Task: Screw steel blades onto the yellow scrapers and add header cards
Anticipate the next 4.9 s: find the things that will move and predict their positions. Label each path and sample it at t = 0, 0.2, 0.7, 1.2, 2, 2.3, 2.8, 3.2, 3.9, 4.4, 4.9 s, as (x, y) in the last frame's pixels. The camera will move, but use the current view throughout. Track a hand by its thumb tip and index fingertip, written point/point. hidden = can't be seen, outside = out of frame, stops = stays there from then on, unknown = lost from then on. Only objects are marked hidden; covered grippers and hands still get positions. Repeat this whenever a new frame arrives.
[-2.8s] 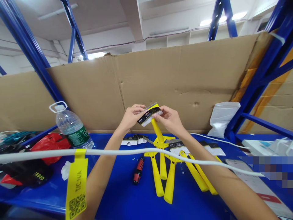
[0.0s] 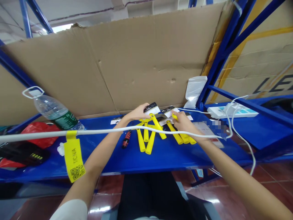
yellow scraper with fitted blade: (157, 123) (152, 121) (140, 103) (142, 102) (127, 94) (124, 92) (94, 87) (112, 97) (110, 96) (117, 97) (117, 96)
black and white header card: (152, 110) (142, 106) (126, 94) (129, 88) (125, 90) (125, 94) (118, 109) (119, 114) stops
black and white header card: hidden hidden hidden hidden hidden hidden hidden (131, 115) (125, 102) (134, 90) (134, 88)
yellow scraper with header card: (173, 130) (173, 131) (170, 132) (164, 131) stops
left hand: (150, 117)/(151, 110) (143, 115)/(143, 107) (131, 101)/(128, 93) (136, 99)/(133, 88) (123, 82)/(130, 87) (120, 83)/(128, 87) (89, 74)/(99, 82) (123, 96)/(115, 100) (119, 89)/(117, 95) (129, 92)/(124, 93) (129, 91)/(124, 93)
right hand: (174, 120)/(169, 117) (171, 125)/(165, 121) (168, 124)/(164, 125) (143, 98)/(144, 109) (133, 95)/(135, 87) (132, 98)/(136, 100) (125, 108)/(127, 111) (130, 119)/(130, 116) (132, 103)/(132, 104) (136, 94)/(142, 85) (137, 92)/(145, 87)

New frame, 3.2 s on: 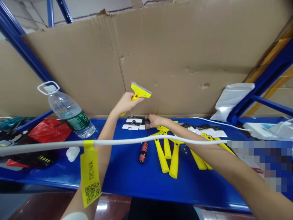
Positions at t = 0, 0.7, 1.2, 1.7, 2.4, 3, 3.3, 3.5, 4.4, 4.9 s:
yellow scraper with fitted blade: (133, 100) (130, 98) (145, 97) (147, 96) (143, 96) (145, 92) (158, 93) (168, 97) (184, 110) (197, 138)
black and white header card: (147, 121) (144, 106) (163, 93) (164, 90) (157, 96) (156, 105) (156, 102) (161, 97) (166, 96) (184, 120)
left hand: (145, 99)/(135, 104) (142, 91)/(137, 98) (155, 96)/(147, 96) (156, 94)/(147, 96) (149, 86)/(143, 91) (139, 77)/(139, 84) (149, 82)/(154, 92) (160, 93)/(158, 98) (166, 103)/(159, 90) (181, 123)/(177, 122)
right hand: (145, 125)/(145, 121) (152, 108)/(152, 108) (164, 100)/(172, 88) (165, 97)/(175, 91) (166, 99)/(167, 98) (158, 108)/(159, 110) (164, 97)/(166, 99) (169, 93)/(171, 95) (167, 95)/(175, 85) (180, 120)/(181, 118)

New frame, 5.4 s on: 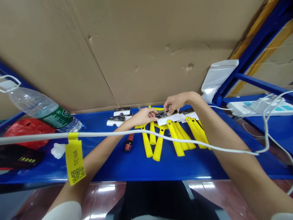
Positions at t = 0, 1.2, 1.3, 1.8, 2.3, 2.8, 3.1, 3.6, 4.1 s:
yellow scraper with fitted blade: (174, 133) (152, 112) (151, 111) (169, 125) (173, 131) (168, 140) stops
black and white header card: (167, 117) (161, 93) (160, 94) (169, 107) (168, 115) (164, 119) stops
red and black screwdriver: (130, 141) (130, 141) (130, 141) (130, 141) (130, 141) (130, 141) (128, 142) (132, 129) (144, 132)
yellow scraper body: (146, 140) (146, 140) (146, 140) (146, 140) (146, 140) (146, 140) (145, 141) (146, 139) (151, 130)
left hand: (158, 120)/(158, 116) (160, 96)/(159, 105) (159, 97)/(160, 103) (169, 120)/(168, 125) (165, 128)/(164, 125) (139, 130)/(134, 127) (134, 133)/(135, 122) (134, 117)/(132, 111) (141, 120)/(137, 119)
right hand: (166, 119)/(169, 114) (159, 86)/(161, 90) (160, 81)/(163, 90) (160, 105)/(163, 106) (161, 113)/(162, 114) (154, 116)/(155, 114) (139, 133)/(145, 126) (141, 136)/(141, 127) (138, 123)/(141, 128)

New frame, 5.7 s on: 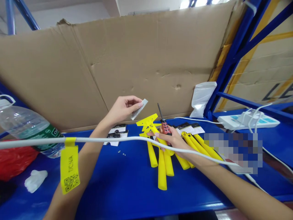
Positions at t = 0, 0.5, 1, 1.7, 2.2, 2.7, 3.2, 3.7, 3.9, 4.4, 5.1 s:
red and black screwdriver: (165, 127) (161, 130) (166, 125) (174, 122) (175, 122) (174, 124) (171, 126) (170, 127) (169, 128) (171, 129) (173, 132)
yellow scraper body: (157, 134) (156, 136) (163, 144) (169, 142) (170, 142) (169, 144) (167, 146) (168, 148) (167, 148) (167, 148) (168, 152)
steel scraper blade: (140, 109) (142, 120) (151, 129) (157, 125) (158, 124) (156, 127) (154, 129) (153, 130) (153, 130) (155, 128) (153, 132)
yellow clamp plate: hidden hidden hidden (145, 125) (145, 125) (147, 124) (145, 124) (145, 125) (144, 125) (145, 101) (154, 131)
left hand: (144, 104)/(143, 105) (150, 116)/(149, 118) (157, 125)/(157, 127) (141, 123)/(146, 123) (144, 129)/(143, 130) (145, 130)/(146, 129) (144, 128)/(143, 128) (145, 127)/(142, 126) (141, 127)/(140, 129) (147, 104)/(142, 101) (154, 129)/(147, 131)
right hand: (154, 133)/(163, 133) (153, 136)/(158, 137) (153, 134)/(158, 131) (158, 128)/(165, 126) (158, 126)/(166, 125) (156, 128)/(163, 128) (154, 133)/(162, 130) stops

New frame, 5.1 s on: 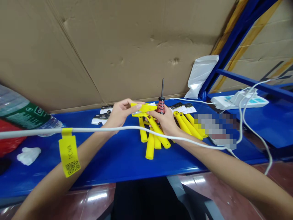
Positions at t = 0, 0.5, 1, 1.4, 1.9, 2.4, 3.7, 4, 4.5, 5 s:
red and black screwdriver: (161, 106) (153, 112) (152, 113) (153, 113) (153, 112) (152, 114) (146, 117) (146, 116) (149, 115) (152, 113)
yellow scraper body: (156, 127) (151, 134) (151, 133) (152, 132) (152, 132) (152, 134) (150, 140) (151, 139) (152, 137) (152, 135)
steel scraper blade: (143, 110) hidden hidden hidden hidden hidden (133, 121) (135, 119) (138, 115) (141, 111)
yellow clamp plate: (143, 108) (138, 113) (138, 115) (139, 114) (139, 115) (138, 116) (135, 127) (135, 125) (138, 120) (140, 116)
left hand: (143, 106)/(137, 109) (139, 113)/(133, 116) (139, 114)/(138, 111) (140, 116)/(141, 111) (140, 117)/(142, 111) (140, 118)/(143, 112) (138, 114)/(137, 116) (138, 114)/(140, 117) (139, 117)/(142, 114) (135, 115)/(140, 111)
right hand: (145, 111)/(153, 109) (138, 117)/(145, 114) (140, 119)/(144, 115) (140, 120)/(145, 116) (138, 122)/(144, 116) (138, 121)/(142, 117) (133, 132)/(138, 124) (135, 129)/(140, 123) (134, 126)/(140, 121) (137, 121)/(142, 117)

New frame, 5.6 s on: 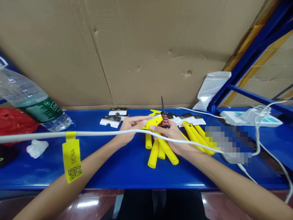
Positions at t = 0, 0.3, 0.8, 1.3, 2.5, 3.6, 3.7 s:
red and black screwdriver: (165, 120) (165, 119) (168, 117) (165, 117) (163, 121) (160, 123) (160, 123)
yellow scraper body: (163, 142) (164, 142) (162, 136) (160, 135) (159, 141) (163, 146) (163, 147)
yellow clamp plate: (152, 122) (152, 122) (154, 118) (153, 117) (149, 123) (146, 129) (146, 130)
small silver screw: hidden hidden hidden hidden (124, 132) (153, 125) (153, 125)
left hand: (149, 121)/(151, 116) (148, 121)/(151, 117) (130, 107)/(132, 104) (123, 138)/(123, 135) (128, 133)/(125, 134) (156, 127)/(151, 125) (156, 127)/(152, 124)
right hand: (149, 127)/(153, 125) (150, 123)/(153, 123) (154, 120)/(157, 120) (153, 120)/(155, 119) (149, 126)/(152, 125) (147, 131)/(150, 127) (147, 131)/(150, 127)

